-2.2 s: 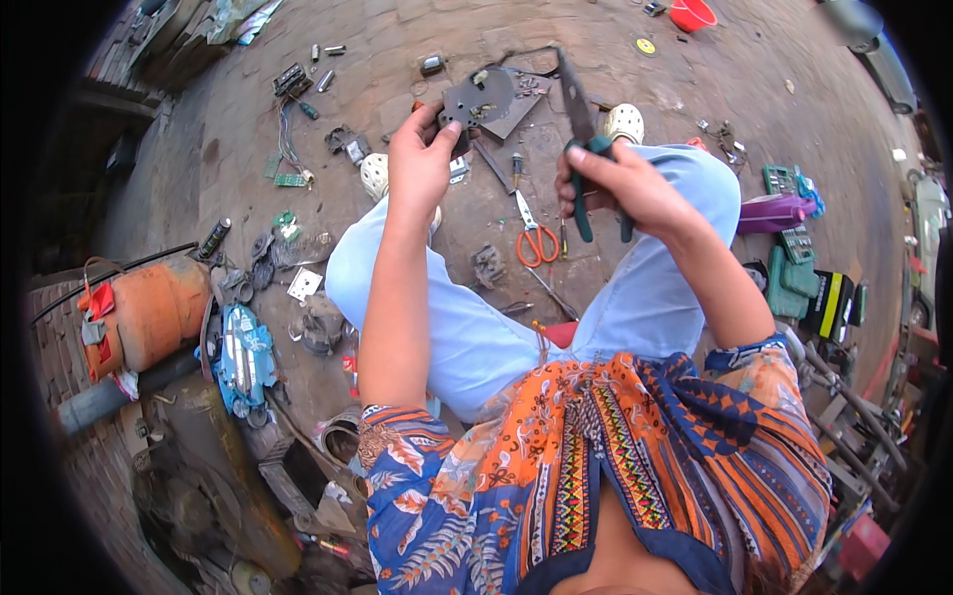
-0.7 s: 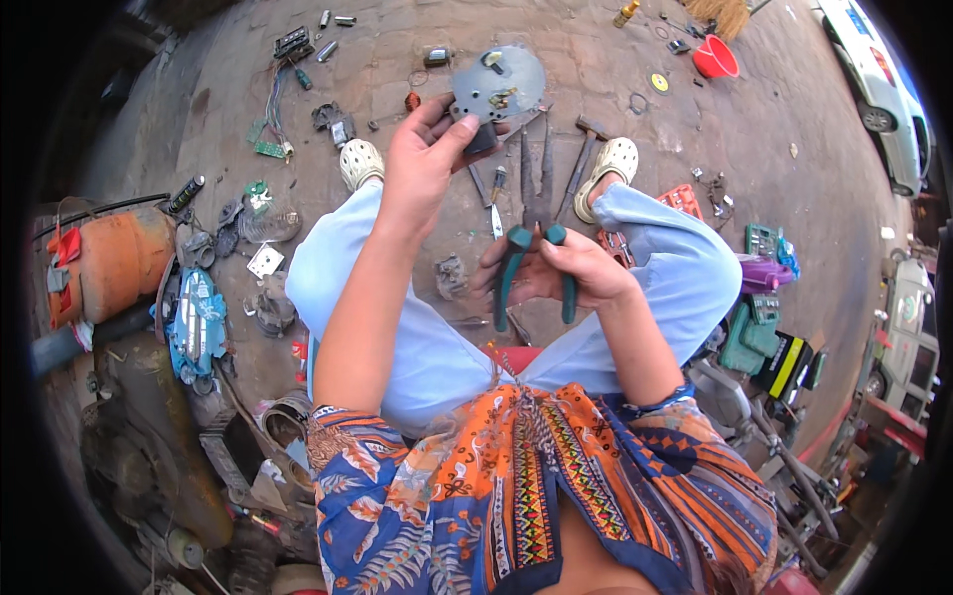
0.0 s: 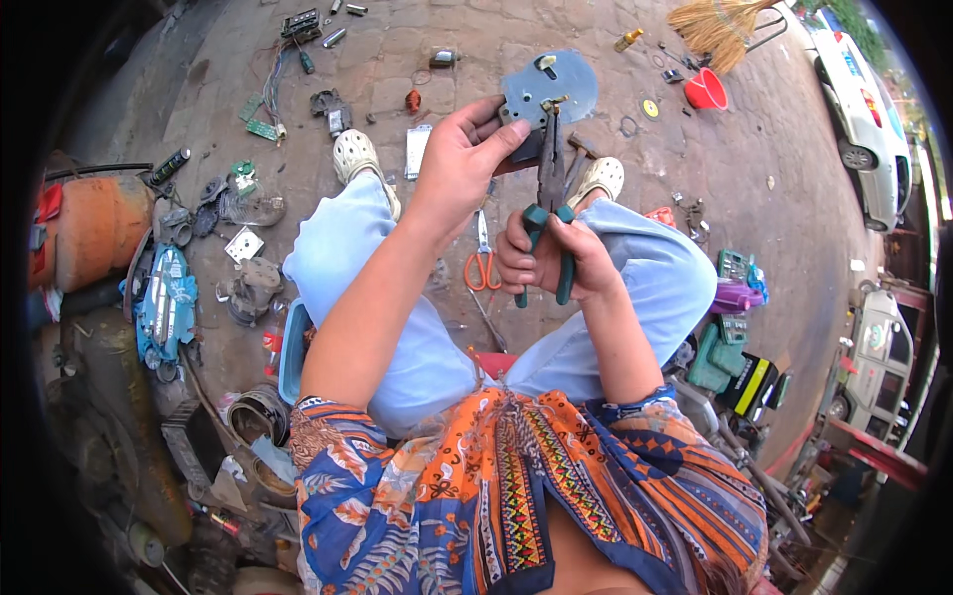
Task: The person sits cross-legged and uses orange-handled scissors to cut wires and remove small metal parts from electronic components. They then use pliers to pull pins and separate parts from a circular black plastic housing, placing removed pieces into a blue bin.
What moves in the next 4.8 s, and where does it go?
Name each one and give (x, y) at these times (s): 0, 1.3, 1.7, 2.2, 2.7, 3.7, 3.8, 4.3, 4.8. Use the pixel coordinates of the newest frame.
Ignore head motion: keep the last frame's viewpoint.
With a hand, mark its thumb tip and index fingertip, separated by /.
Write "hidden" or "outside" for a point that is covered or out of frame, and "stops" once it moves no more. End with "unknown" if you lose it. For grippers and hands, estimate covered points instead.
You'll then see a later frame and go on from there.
round metal plate with black connector: (545, 94) (520, 159) (501, 132) (497, 108) (446, 85) (406, 113) (409, 116) (407, 121) (417, 115)
green-handled long-nose pliers: (549, 201) (571, 177) (578, 177) (565, 199) (552, 200) (497, 187) (496, 188) (509, 180) (512, 180)
left hand: (526, 124)/(527, 105) (504, 173)/(497, 165) (485, 130)/(475, 120) (470, 113)/(472, 103) (425, 105)/(427, 97) (385, 121)/(380, 120) (388, 121)/(382, 122) (390, 123)/(378, 126) (395, 121)/(388, 120)
right hand: (557, 209)/(530, 248) (601, 167)/(605, 160) (606, 187)/(613, 179) (551, 224)/(563, 228) (534, 207)/(525, 225) (493, 193)/(471, 198) (491, 193)/(472, 198) (519, 192)/(536, 172) (513, 198)/(531, 180)

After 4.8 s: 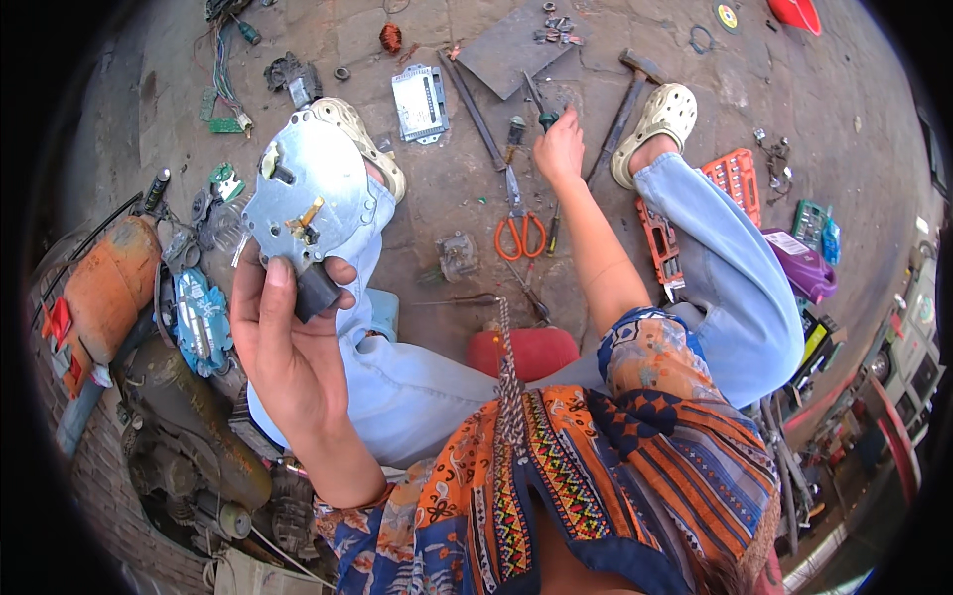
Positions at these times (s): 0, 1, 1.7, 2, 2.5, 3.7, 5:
round metal plate with black connector: (308, 199) (308, 198) (318, 190) (326, 172) (330, 175) (356, 150) (491, 234)
green-handled long-nose pliers: (543, 112) (516, 137) (521, 121) (523, 131) (516, 126) (598, 290) (558, 399)
left hand: (267, 266)/(273, 226) (265, 264)/(274, 224) (275, 253)/(282, 216) (282, 238)/(291, 201) (284, 244)/(293, 202) (337, 198)/(350, 171) (420, 270)/(439, 212)
right hand: (546, 136)/(569, 111) (526, 152)/(509, 144) (539, 124)/(529, 135) (540, 137)/(530, 152) (547, 118)/(535, 140) (590, 313)/(552, 287) (580, 405)/(531, 380)

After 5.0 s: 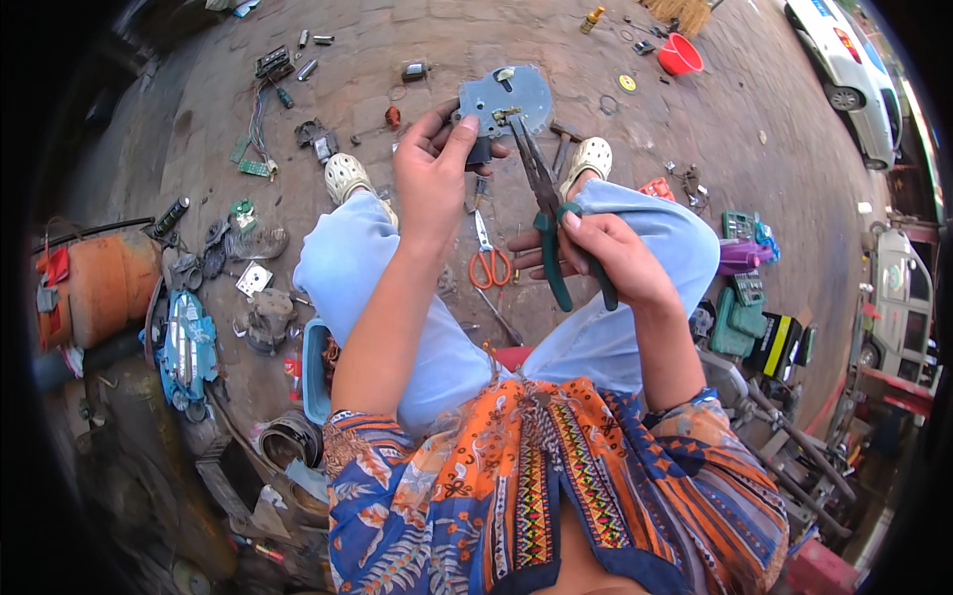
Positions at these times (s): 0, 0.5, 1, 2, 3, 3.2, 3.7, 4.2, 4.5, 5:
round metal plate with black connector: (503, 104) (516, 103) (485, 86) (385, 120) (410, 105) (414, 103) (417, 103) (427, 97) (444, 90) (439, 94)
green-handled long-nose pliers: (552, 211) (550, 198) (563, 206) (547, 255) stops
black and yellow screwdriver: (521, 256) (521, 256) (521, 256) (517, 264) (467, 165) (467, 168) (462, 168) (466, 162) (491, 150) (481, 161)
left hand: (474, 116)/(478, 107) (491, 123)/(492, 109) (451, 103)/(460, 93) (357, 146)/(366, 143) (392, 130)/(395, 124) (399, 128)/(401, 126) (405, 127)/(406, 123) (411, 122)/(412, 119) (432, 113)/(435, 108) (428, 117)/(434, 109)
right hand: (568, 215)/(531, 244) (558, 209)/(539, 220) (568, 230)/(552, 237) (510, 278)/(526, 274) (479, 186)/(477, 209) (474, 188)/(471, 214) (473, 183)/(471, 212) (468, 183)/(478, 194) (491, 168)/(504, 174) (493, 166)/(492, 206)

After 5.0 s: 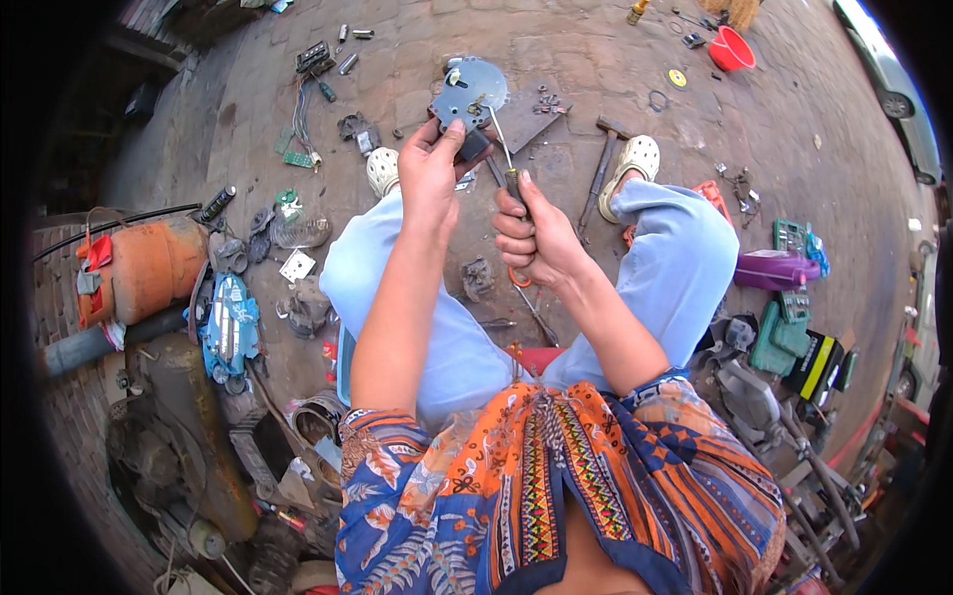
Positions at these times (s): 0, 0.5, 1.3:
right hand: (525, 173)/(522, 214) (522, 164)/(537, 178) (531, 162)/(527, 205)

